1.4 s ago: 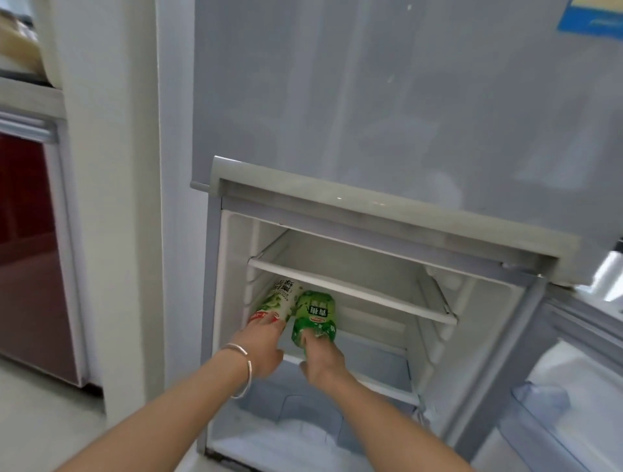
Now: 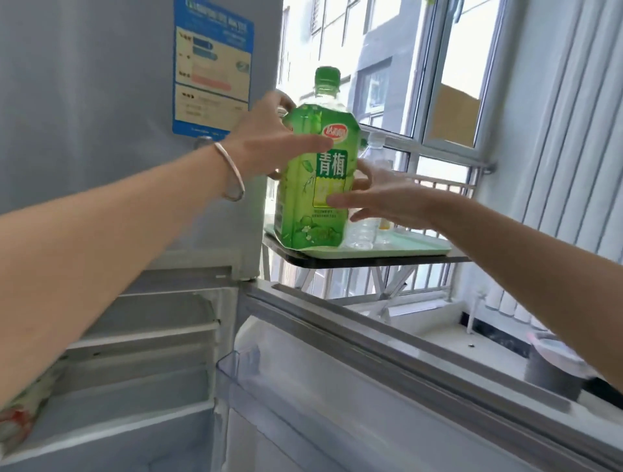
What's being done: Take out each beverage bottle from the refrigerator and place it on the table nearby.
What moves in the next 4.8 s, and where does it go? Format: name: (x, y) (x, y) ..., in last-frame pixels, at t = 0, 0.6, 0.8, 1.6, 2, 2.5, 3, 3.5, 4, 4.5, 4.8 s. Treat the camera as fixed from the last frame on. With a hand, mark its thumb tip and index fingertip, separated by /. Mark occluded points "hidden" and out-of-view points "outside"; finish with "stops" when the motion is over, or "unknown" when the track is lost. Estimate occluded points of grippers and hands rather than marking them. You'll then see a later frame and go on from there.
green plum drink bottle: (317, 170) (412, 195) (404, 202) stops
white and red labeled tea bottle: (27, 407) (27, 407) (27, 407) (27, 407) (27, 407) (27, 407) (19, 391) (18, 411) (60, 379) (311, 138) (338, 169)
left hand: (341, 144)/(302, 116) (425, 224)/(415, 207) (422, 227)/(418, 219) (229, 280)/(228, 281) (77, 411)/(81, 407) (26, 440)/(31, 389) (4, 446)/(22, 392) (44, 370)/(41, 349) (134, 251)/(117, 249) (306, 137)/(276, 94) (327, 208)/(323, 163)
right hand: (337, 206)/(330, 176) (420, 214)/(417, 198) (413, 221)/(415, 206) (235, 278)/(235, 285) (89, 413)/(97, 406) (87, 433)/(70, 385) (84, 439)/(63, 393) (62, 460)/(72, 367) (96, 386)/(75, 369) (319, 152)/(309, 154) (337, 183)/(332, 178)

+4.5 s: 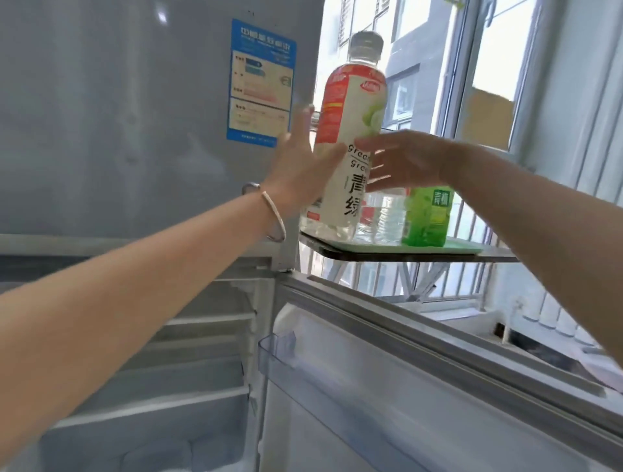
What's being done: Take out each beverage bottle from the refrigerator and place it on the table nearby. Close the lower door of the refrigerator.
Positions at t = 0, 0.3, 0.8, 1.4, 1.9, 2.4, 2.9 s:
white and red labeled tea bottle: (346, 141) (369, 170) (360, 178) (355, 175) stops
gray lower refrigerator door: (428, 399) (428, 399) (428, 399) outside outside outside (99, 391)
left hand: (342, 141)/(315, 104) (358, 206)/(355, 165) (336, 220)/(347, 211) (355, 298)/(364, 297) (280, 306)/(298, 289) (105, 329)/(140, 286) (80, 313)/(100, 254)
right hand: (353, 153)/(343, 156) (368, 183)/(362, 180) (364, 204)/(376, 203) (349, 353)/(375, 293) (242, 341)/(290, 304) (125, 310)/(166, 272) (122, 283)/(161, 250)

